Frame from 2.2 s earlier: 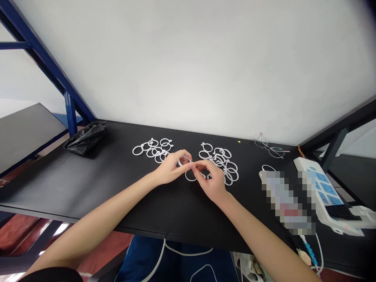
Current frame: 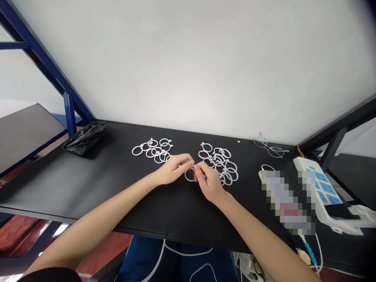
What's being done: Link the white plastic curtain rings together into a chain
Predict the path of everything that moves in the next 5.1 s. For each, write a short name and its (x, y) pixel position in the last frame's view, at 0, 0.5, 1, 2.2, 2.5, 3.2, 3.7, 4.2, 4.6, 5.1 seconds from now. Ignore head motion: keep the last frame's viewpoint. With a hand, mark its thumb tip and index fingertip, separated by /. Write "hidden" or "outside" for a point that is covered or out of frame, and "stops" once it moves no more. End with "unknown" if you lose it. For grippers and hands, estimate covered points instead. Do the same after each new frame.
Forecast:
white plastic curtain ring: (186, 164) (179, 157) hidden hidden hidden hidden hidden (174, 152) stops
left hand: (193, 162)/(192, 170) (184, 155)/(187, 154) (178, 156)/(184, 158) (178, 158)/(184, 158) (179, 158)/(184, 159) (180, 159)/(184, 158) (186, 161)/(189, 161) (189, 166)/(193, 167) (190, 166)/(193, 164) (190, 166)/(192, 164)
right hand: (196, 167)/(195, 176) (185, 176)/(189, 176) (189, 174)/(190, 176) (191, 174)/(189, 174) (190, 174)/(189, 174) (193, 172)/(190, 176) (194, 170)/(191, 174) (196, 167)/(193, 171) (197, 166)/(194, 170) (193, 167)/(193, 165)

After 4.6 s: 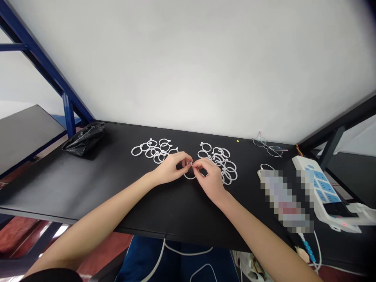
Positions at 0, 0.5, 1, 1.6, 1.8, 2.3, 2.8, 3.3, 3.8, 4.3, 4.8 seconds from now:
white plastic curtain ring: (190, 172) (189, 168) (187, 166) (190, 164) (190, 165) (189, 162) stops
left hand: (189, 166)/(192, 164) (190, 166)/(191, 164) (190, 162)/(189, 161) (191, 163)/(190, 163) (191, 167)/(193, 167) (191, 167)/(189, 168) (192, 167)/(189, 167) (194, 167)/(197, 156) (193, 164)/(194, 160) (193, 165)/(195, 165) (192, 165)/(194, 166)
right hand: (196, 166)/(193, 170) (193, 166)/(192, 165) (195, 165)/(192, 167) (198, 164)/(194, 164) (199, 164)/(193, 162) (194, 166)/(190, 164) (195, 165)/(191, 165) (199, 162)/(197, 164) (201, 163)/(198, 164) (199, 165)/(199, 173) (199, 165)/(200, 174)

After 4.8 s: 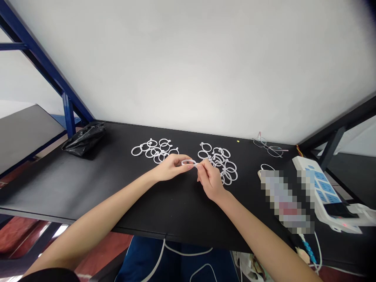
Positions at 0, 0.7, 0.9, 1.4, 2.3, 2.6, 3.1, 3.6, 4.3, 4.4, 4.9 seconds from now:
white plastic curtain ring: (189, 162) (188, 163) (188, 162) (189, 163) (188, 162) (185, 164) (183, 165) (180, 163) hidden hidden hidden
white plastic curtain ring: (203, 154) (203, 154) (203, 154) (203, 154) (203, 154) (202, 155) (201, 155) (197, 161) (193, 160) (193, 160) (193, 166)
left hand: (192, 165)/(194, 166) (193, 165)/(193, 168) (193, 165)/(194, 167) (193, 165)/(195, 168) (192, 168)/(194, 157) (189, 168)/(192, 161) (187, 166)/(189, 164) (184, 162)/(184, 162) (187, 163)/(194, 156) (187, 163)/(192, 160) (189, 165)/(189, 166)
right hand: (199, 165)/(200, 174) (198, 165)/(199, 175) (199, 165)/(199, 174) (198, 167)/(198, 175) (200, 161)/(198, 162) (197, 165)/(196, 164) (196, 164)/(193, 162) (196, 165)/(191, 168) stops

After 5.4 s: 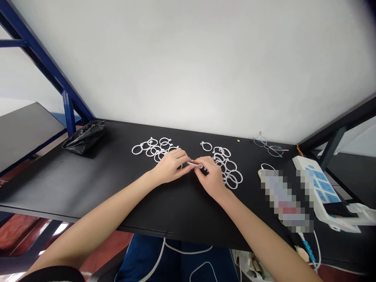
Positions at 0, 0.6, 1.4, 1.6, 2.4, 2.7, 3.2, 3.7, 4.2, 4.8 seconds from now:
white plastic curtain ring: (194, 164) (192, 163) (192, 161) (192, 161) (187, 160) (187, 160) (186, 161) stops
left hand: (194, 166)/(191, 164) (191, 161)/(190, 162) (185, 158)/(190, 160) (186, 162)/(189, 163) (191, 162)/(186, 163) stops
right hand: (197, 164)/(192, 164) (197, 163)/(193, 165) (198, 163)/(194, 164) (199, 163)/(194, 163) (196, 165)/(189, 162) (194, 165)/(190, 161) (195, 165)/(189, 162) (194, 166)/(189, 166) (194, 168)/(201, 178) (193, 169)/(200, 178)

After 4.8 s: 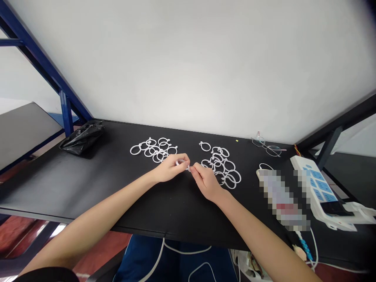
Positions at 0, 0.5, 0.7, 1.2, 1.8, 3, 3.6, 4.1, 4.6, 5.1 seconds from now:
left hand: (190, 162)/(186, 169) (191, 162)/(188, 167) (191, 162)/(188, 165) (191, 160)/(189, 163) (193, 164)/(190, 165) (191, 161)/(186, 160) (182, 160)/(181, 162) (182, 160)/(181, 162) unknown
right hand: (192, 169)/(198, 178) (192, 167)/(194, 178) (191, 168)/(191, 175) (190, 167)/(188, 169) (192, 167)/(192, 169) (191, 167)/(191, 163) (192, 171)/(189, 172) (195, 169)/(191, 170) (199, 168)/(191, 170) (205, 170)/(193, 171)

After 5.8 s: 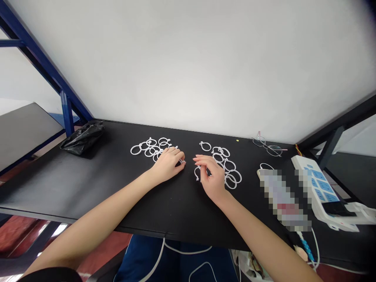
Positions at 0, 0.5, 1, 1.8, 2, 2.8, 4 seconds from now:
white plastic curtain ring: hidden (200, 164) (200, 163) (204, 161) (204, 160) (193, 167) (191, 173)
left hand: (184, 161)/(182, 162) (186, 162)/(183, 162) (182, 161)/(184, 160) (179, 159)/(183, 158) (179, 159)/(183, 159) (180, 153)/(186, 153) (193, 170)/(201, 165)
right hand: (205, 163)/(195, 167) (203, 163)/(194, 165) (202, 162)/(198, 156) (203, 164)/(199, 153) (205, 165)/(199, 153) (200, 163)/(192, 159) (197, 165)/(195, 162)

